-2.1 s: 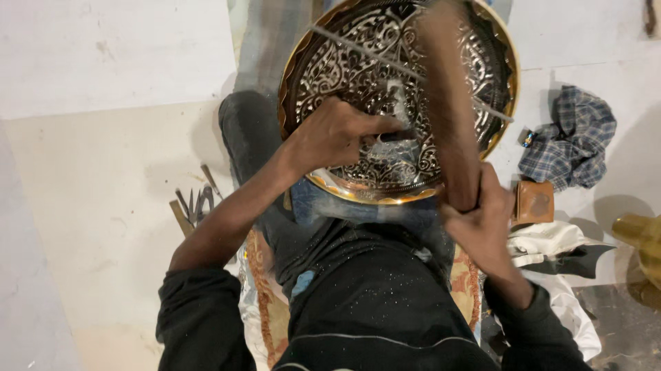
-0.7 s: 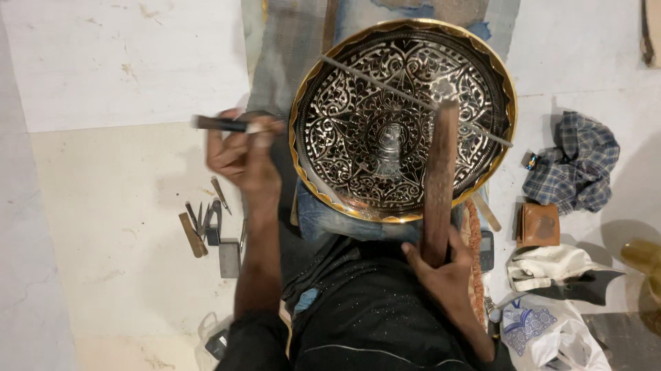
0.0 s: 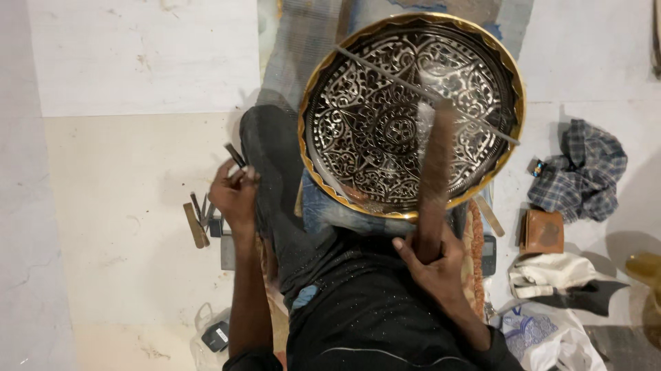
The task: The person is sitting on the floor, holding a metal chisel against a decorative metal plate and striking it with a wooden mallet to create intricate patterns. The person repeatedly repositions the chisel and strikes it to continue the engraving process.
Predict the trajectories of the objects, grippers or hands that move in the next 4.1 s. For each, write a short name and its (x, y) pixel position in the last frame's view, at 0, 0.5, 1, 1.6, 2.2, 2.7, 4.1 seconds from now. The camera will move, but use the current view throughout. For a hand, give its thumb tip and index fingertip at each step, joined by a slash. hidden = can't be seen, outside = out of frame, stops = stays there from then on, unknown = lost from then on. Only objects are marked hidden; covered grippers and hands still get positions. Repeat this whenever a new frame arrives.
wooden mallet stick: (435, 180) (469, 187) (473, 147) (408, 128) (432, 106) (452, 108) (412, 90)
dark metal chisel: (239, 161) (403, 135) (403, 150) (404, 147) (405, 144) (411, 144) hidden
left hand: (251, 165)/(239, 153) (390, 141)/(413, 118) (371, 151)/(407, 138) (374, 151)/(400, 141) (375, 152)/(404, 136) (376, 153)/(410, 135) (375, 143)/(405, 130)
right hand: (397, 242)/(415, 233) (417, 261)/(438, 232) (462, 223)/(482, 202) (495, 193)/(501, 174) (485, 194)/(502, 174) (486, 198)/(508, 174) (482, 186)/(497, 157)

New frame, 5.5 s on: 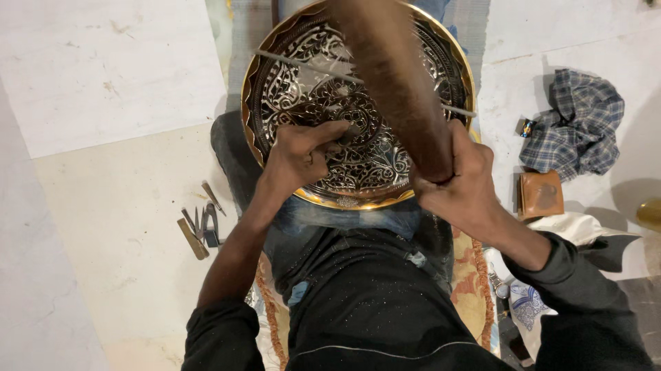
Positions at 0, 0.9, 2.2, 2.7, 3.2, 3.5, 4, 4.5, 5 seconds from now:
wooden mallet stick: (398, 82) (361, 99) (385, 88) (369, 96) (354, 100) (350, 102) (384, 93) (417, 185) (401, 143)
dark metal chisel: (349, 132) hidden (352, 133) (350, 134) (348, 133) (347, 133) (346, 132) (329, 121) (343, 131)
left hand: (317, 143)/(346, 122) (317, 143)/(346, 129) (314, 139)/(348, 123) (316, 139)/(348, 124) (314, 139)/(346, 126) (311, 137)/(346, 118) (313, 139)/(345, 120) (326, 131)/(335, 111) (314, 132)/(342, 122)
right hand: (425, 179)/(437, 150) (426, 187)/(436, 159) (424, 186)/(436, 158) (420, 190)/(427, 159) (418, 189)/(426, 159) (421, 190)/(429, 159) (416, 185)/(427, 157) (390, 235)/(408, 226) (404, 210)/(419, 197)

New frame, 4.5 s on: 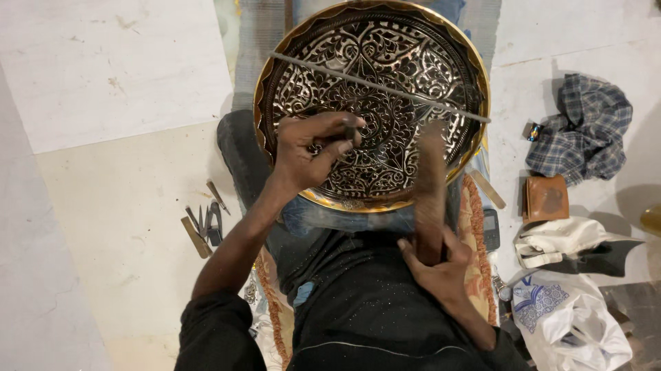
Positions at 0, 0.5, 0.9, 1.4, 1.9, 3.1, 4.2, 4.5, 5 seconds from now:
wooden mallet stick: (430, 194) (416, 153) (360, 134) (355, 121) (387, 124) (368, 102) (454, 85) (365, 117) (382, 106)
dark metal chisel: (350, 132) (361, 140) (352, 142) (342, 145) (351, 143) (354, 140) (357, 139) (349, 142) (357, 138)
left hand: (347, 141)/(358, 122) (332, 139)/(361, 132) (326, 157)/(354, 132) (323, 146)/(352, 125) (319, 150)/(347, 136) (326, 141)/(353, 125) (324, 149)/(353, 125) stops
right hand: (402, 241)/(420, 234) (418, 218)/(433, 206) (435, 189)/(444, 167) (421, 184)/(429, 156) (417, 190)/(432, 172) (415, 175)/(423, 152) (421, 168)/(427, 144) (428, 185)/(440, 164) (414, 176)/(423, 155)

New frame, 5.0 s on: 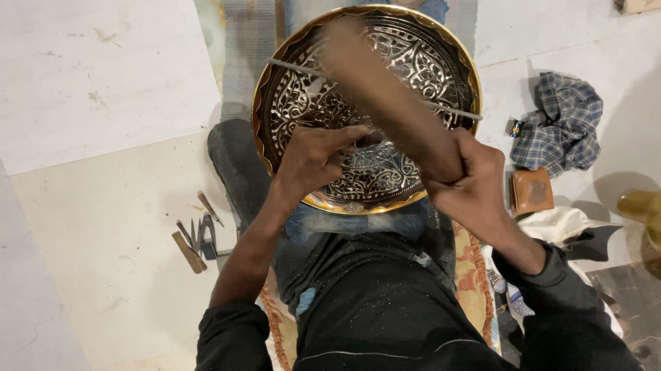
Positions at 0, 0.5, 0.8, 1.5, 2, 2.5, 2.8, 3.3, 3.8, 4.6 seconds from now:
wooden mallet stick: (396, 105) (386, 119) (517, 267) (522, 181) (497, 178) (506, 166) (507, 163) (501, 159) (509, 163) (445, 181)
dark metal chisel: (369, 138) (257, 143) (191, 145) (176, 198) (332, 122) (349, 123) (324, 123) (276, 167) (242, 188) (296, 162)
left hand: (336, 148)/(365, 127) (321, 133)/(347, 120) (216, 148)/(193, 138) (197, 195)/(181, 188) (323, 133)/(338, 112) (341, 140)/(356, 115) (331, 141)/(330, 113) (296, 175)/(280, 155) (265, 194)/(246, 176) (310, 170)/(304, 151)
right hand: (429, 171)/(438, 150) (432, 195)/(434, 172) (408, 214)/(426, 211) (405, 201)/(423, 192) (406, 206)/(419, 198) (409, 207)/(425, 196) (408, 207)/(426, 194) (403, 206)/(421, 195) (403, 210)/(417, 202) (404, 231)/(418, 222)

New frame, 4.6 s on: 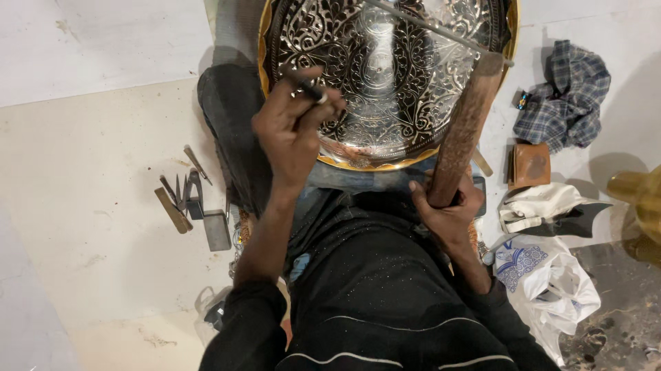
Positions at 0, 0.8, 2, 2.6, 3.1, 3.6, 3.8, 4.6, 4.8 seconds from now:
wooden mallet stick: (465, 131) (481, 110) (478, 24) (397, 41) (483, 42) (443, 41) (475, 24) (418, 42) (416, 51)
dark metal chisel: (309, 89) (399, 58) (405, 71) (414, 70) (423, 69) (417, 86) (421, 79) stops
left hand: (322, 102)/(319, 74) (377, 66)/(402, 45) (382, 77)/(409, 54) (376, 80)/(402, 55) (394, 80)/(428, 49) (396, 85)/(428, 65) (397, 85)/(425, 63) (386, 90)/(418, 67) (388, 90)/(419, 66)
right hand: (414, 184)/(431, 176) (443, 178)/(463, 168) (504, 106)/(522, 70) (514, 102)/(528, 65) (478, 127)/(497, 104) (490, 120)/(500, 85) (502, 105)/(521, 65) (522, 113)/(536, 83) (522, 119)/(531, 82)

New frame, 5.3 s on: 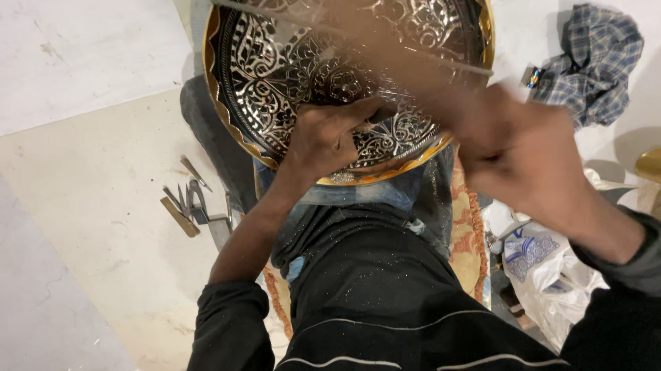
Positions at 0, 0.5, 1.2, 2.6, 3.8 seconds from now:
wooden mallet stick: (408, 67) (407, 62) (357, 101) (368, 75) (460, 56)
left hand: (351, 119)/(374, 110) (346, 120)/(371, 101) (341, 129)/(365, 107) (348, 121)/(371, 100) (340, 123)/(372, 101)
right hand: (472, 148)/(488, 119) (456, 149)/(471, 128) (473, 156)/(481, 133) (467, 153)/(474, 120) (463, 153)/(480, 125)

